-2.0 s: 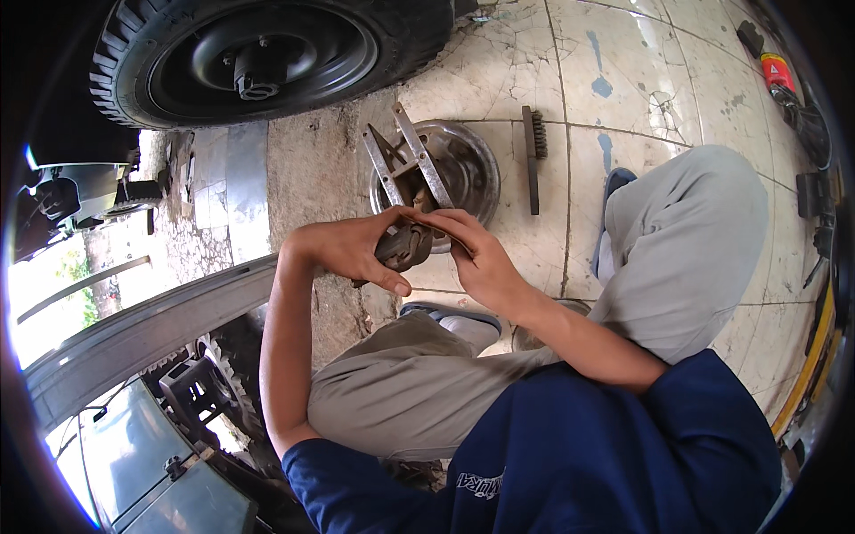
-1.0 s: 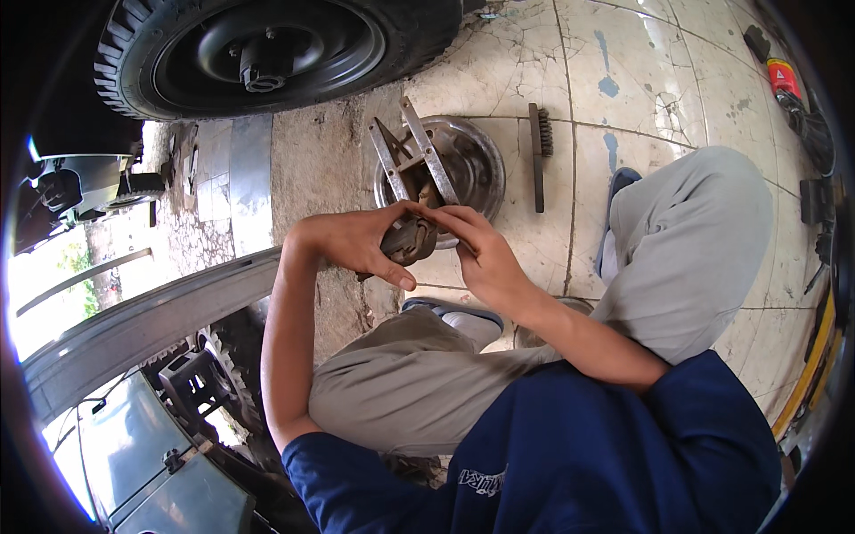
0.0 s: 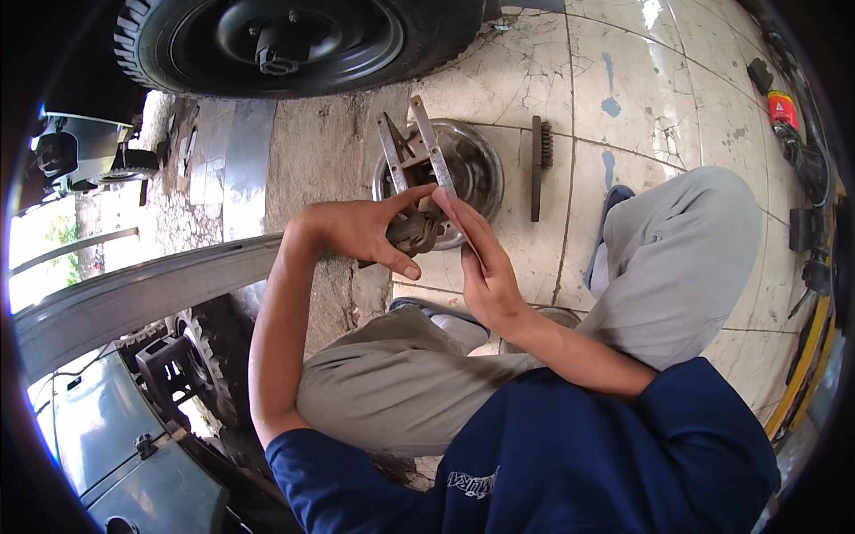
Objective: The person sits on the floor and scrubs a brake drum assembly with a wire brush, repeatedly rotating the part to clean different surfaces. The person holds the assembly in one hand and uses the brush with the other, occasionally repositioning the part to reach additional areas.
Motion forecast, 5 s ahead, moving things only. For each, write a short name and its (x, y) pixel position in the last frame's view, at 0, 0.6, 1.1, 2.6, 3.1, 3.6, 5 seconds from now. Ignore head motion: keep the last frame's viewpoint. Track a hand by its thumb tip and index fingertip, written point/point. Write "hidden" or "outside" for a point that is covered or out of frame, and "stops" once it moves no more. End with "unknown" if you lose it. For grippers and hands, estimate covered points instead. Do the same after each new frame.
piece of reddish sandpaper: (460, 224) (470, 196) (462, 233) (459, 226) (445, 230) stops
left hand: (418, 283)/(426, 187) (416, 289)/(423, 183) (420, 274)/(420, 175) (421, 269)/(424, 181) (412, 272)/(423, 200) (407, 275)/(415, 219) (411, 276)/(425, 223)
right hand: (464, 253)/(443, 201) (468, 245)/(466, 183) (468, 241)/(457, 195) (457, 243)/(460, 189) (445, 246)/(434, 200) (443, 255)/(437, 208) (455, 250)/(429, 209)

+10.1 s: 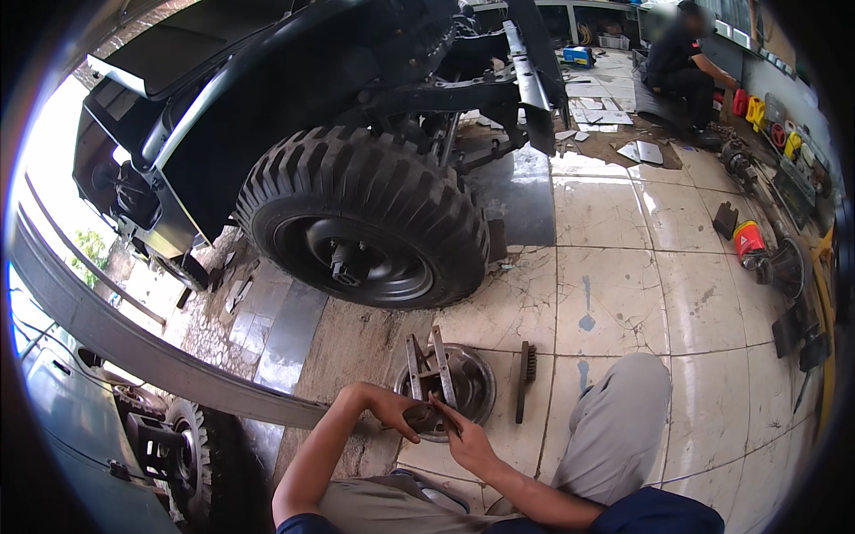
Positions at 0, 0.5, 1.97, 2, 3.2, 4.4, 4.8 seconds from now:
piece of reddish sandpaper: (445, 414) (447, 412) (437, 420) (438, 421) (460, 404) hidden (458, 360)
left hand: (418, 445)/(428, 410) (421, 445)/(432, 414) (410, 450)/(421, 404) (411, 451)/(421, 407) (410, 401)/(420, 369) (403, 363)/(393, 355) (410, 373)/(406, 358)
right hand: (446, 422)/(437, 400) (447, 420)/(438, 399) (436, 433)/(431, 403) (437, 433)/(433, 403) (462, 410)/(458, 386) (497, 362)/(468, 357) (479, 361)/(444, 358)

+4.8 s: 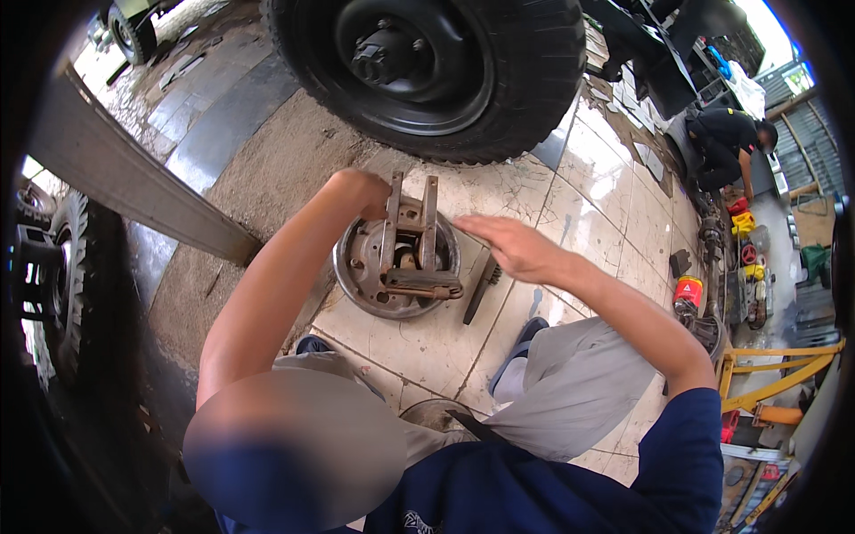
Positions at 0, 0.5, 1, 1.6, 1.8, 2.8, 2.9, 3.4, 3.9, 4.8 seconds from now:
rusty metal bracket assembly with two arms: (413, 240) (409, 248) (408, 244) (397, 251) (396, 251) (396, 246) (398, 249) (395, 249) (403, 247) (409, 246)
piece of reddish sandpaper: (470, 230) (433, 271) (439, 273) (446, 280) (446, 280) (443, 272) (448, 285) (444, 283) (449, 289) (447, 279)
left hand: (382, 220)/(378, 199) (399, 272)/(396, 284) (404, 273)/(405, 276) (386, 260)/(388, 253) (388, 253)/(392, 243) (389, 250)/(392, 238) (389, 251)/(390, 240) (386, 257)/(386, 243) (398, 261)/(393, 253) (405, 272)/(406, 268)
right hand: (494, 244)/(455, 220) (462, 289)/(425, 265) (465, 294)/(434, 260) (464, 306)/(438, 262) (463, 308)/(442, 262) (467, 306)/(439, 258) (467, 312)/(437, 268) (465, 313)/(436, 266) (462, 319)/(443, 267) (462, 305)/(443, 259)

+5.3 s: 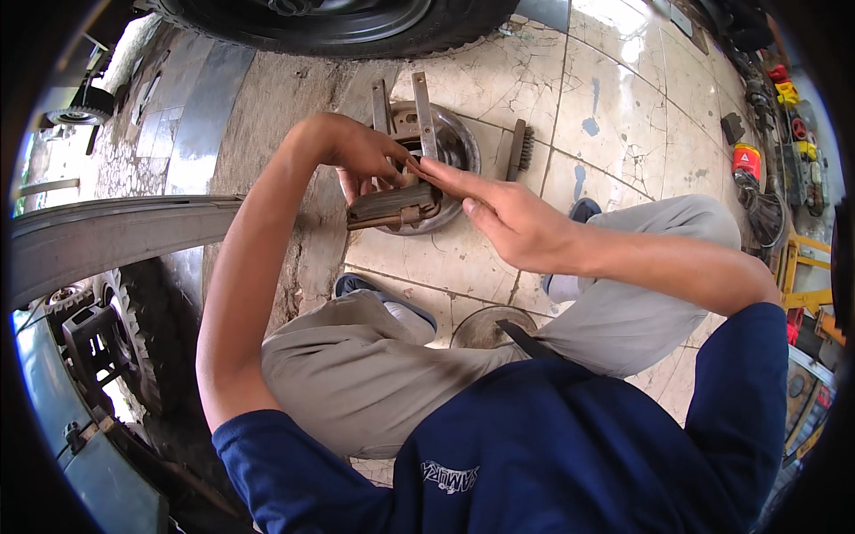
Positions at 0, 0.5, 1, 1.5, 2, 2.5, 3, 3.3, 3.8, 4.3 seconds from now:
rusty metal bracket assembly with two arms: (402, 155) (401, 157) (406, 157) (409, 155) (400, 160) (395, 163) (392, 163) (384, 164) (385, 162) (408, 147)
piece of reddish sandpaper: (430, 178) (427, 177) (447, 196) (444, 189) (443, 196) (443, 201) (439, 212) (426, 209) (429, 206) (444, 201)
left hand: (402, 187)/(414, 173) (403, 187)/(407, 181) (380, 146)/(378, 132) (367, 173)/(362, 163) (373, 180)/(371, 165) (373, 182)/(363, 175) (377, 190)/(365, 169) (372, 194)/(364, 172) (372, 191)/(365, 178) (421, 229)/(397, 195)
right hand: (467, 207)/(427, 164) (458, 202)/(420, 150) (456, 221)/(440, 176) (452, 219)/(442, 177) (448, 227)/(434, 185) (444, 232)/(438, 190) (438, 233)/(432, 195) (436, 236)/(430, 192) (440, 235)/(431, 193) (451, 217)/(431, 189)

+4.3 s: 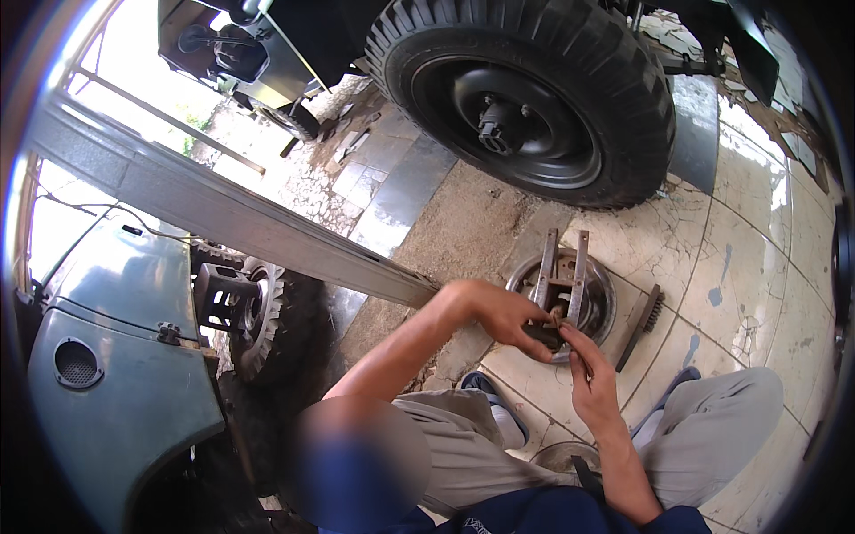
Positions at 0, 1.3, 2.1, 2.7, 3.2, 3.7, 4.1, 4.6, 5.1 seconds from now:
left hand: (547, 356)/(540, 327) (531, 358)/(539, 335) (524, 369)/(532, 341) (537, 371)/(540, 342) (525, 367)/(533, 342) (538, 362)/(538, 343) (541, 366)/(541, 347) (537, 368)/(542, 345) (539, 367)/(530, 346)

